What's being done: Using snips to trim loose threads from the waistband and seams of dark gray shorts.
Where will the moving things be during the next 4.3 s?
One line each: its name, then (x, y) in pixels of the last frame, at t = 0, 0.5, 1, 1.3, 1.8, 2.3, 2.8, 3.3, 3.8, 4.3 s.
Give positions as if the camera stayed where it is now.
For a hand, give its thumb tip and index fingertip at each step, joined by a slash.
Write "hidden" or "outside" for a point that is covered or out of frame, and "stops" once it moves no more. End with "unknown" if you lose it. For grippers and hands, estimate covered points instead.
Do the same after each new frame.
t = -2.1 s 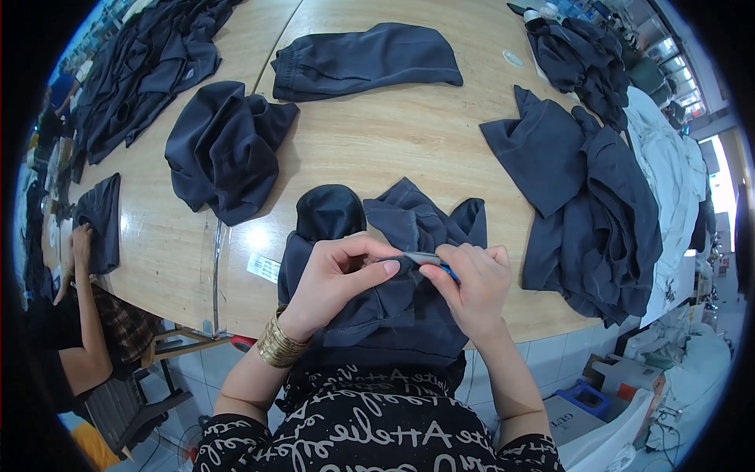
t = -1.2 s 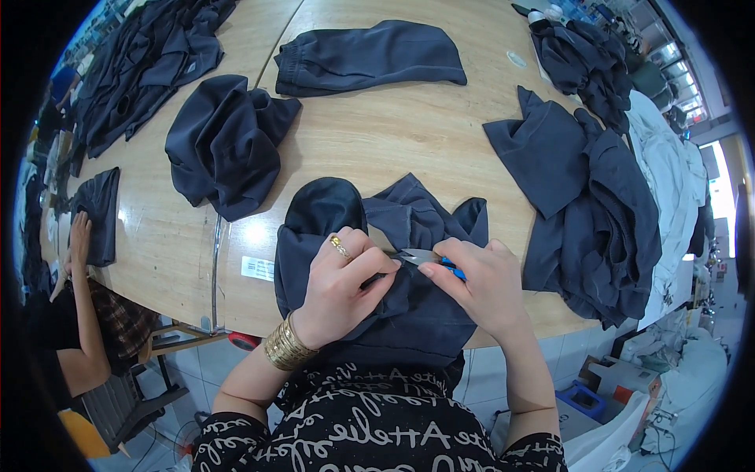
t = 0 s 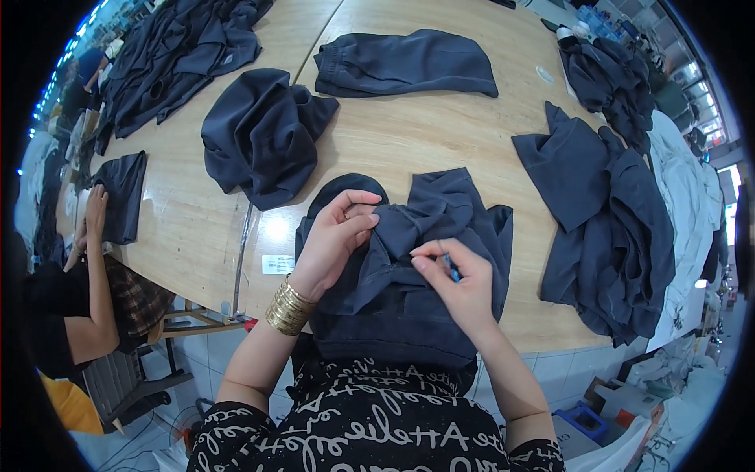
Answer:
blue-handled thread snips: (449, 265) (436, 268) (443, 281) (445, 295) (464, 305) (478, 284) (461, 296) (455, 286) (483, 274) (461, 285)
left hand: (373, 215)/(376, 198) (367, 282)/(375, 261) (383, 285)/(384, 271) (391, 285)/(391, 270) (391, 278)/(401, 269) (401, 274)/(410, 270) (400, 266)/(409, 263) (401, 267)/(409, 266) (400, 269)/(409, 268) (405, 285)/(407, 278)
right hand: (416, 262)/(422, 251) (406, 263)/(414, 260) (414, 276)/(422, 275) (413, 287)/(418, 281) (421, 296)/(432, 269) (440, 280)/(451, 276) (439, 300)/(461, 297) (429, 292)/(458, 286) (461, 279)/(470, 271) (435, 287)/(449, 269)

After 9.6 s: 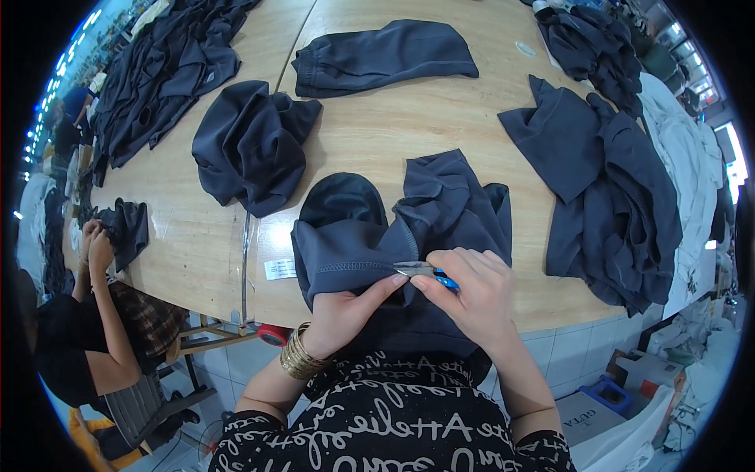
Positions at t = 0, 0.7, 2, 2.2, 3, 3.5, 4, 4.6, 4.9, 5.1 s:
blue-handled thread snips: (431, 271) (426, 276) (434, 274) (434, 275) (430, 274) (429, 274) (455, 254) (467, 286) (437, 308) (434, 310)
left hand: (396, 280)/(399, 267) (396, 282)/(397, 268) (394, 280)/(396, 265) (392, 280)/(396, 266) (395, 282)/(398, 265) (395, 281)/(398, 265) (393, 280)/(392, 257) (385, 277)/(389, 256) (385, 278)/(389, 258) (373, 268)/(384, 250)
right hand: (411, 278)/(436, 268) (412, 285)/(432, 268) (419, 279)/(433, 275) (416, 286)/(438, 273) (412, 283)/(436, 274) (411, 282)/(436, 274) (432, 258)/(450, 251) (428, 276)/(426, 255) (426, 281)/(412, 252) (431, 280)/(413, 249)

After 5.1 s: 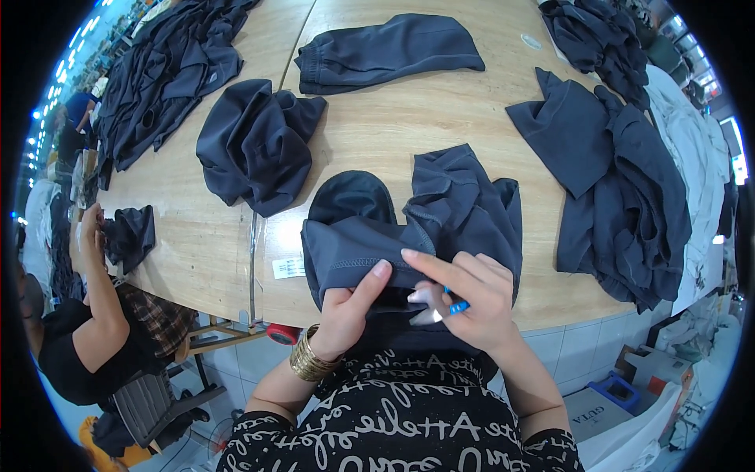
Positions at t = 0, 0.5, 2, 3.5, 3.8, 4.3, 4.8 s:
blue-handled thread snips: (445, 309) (478, 309) (470, 249) (473, 322) (473, 329) (475, 330) (487, 287)
left hand: (382, 267)/(394, 248) (372, 258)/(384, 237) (407, 247)/(405, 260) (371, 279)/(377, 279) (370, 285)/(375, 281) (377, 281)/(365, 281) (363, 259)/(375, 268)
right hand: (441, 278)/(423, 247) (432, 288)/(441, 255) (434, 273)/(445, 265) (459, 279)/(457, 275) (454, 285)/(456, 279) (451, 289)/(457, 280) (432, 290)/(437, 263)

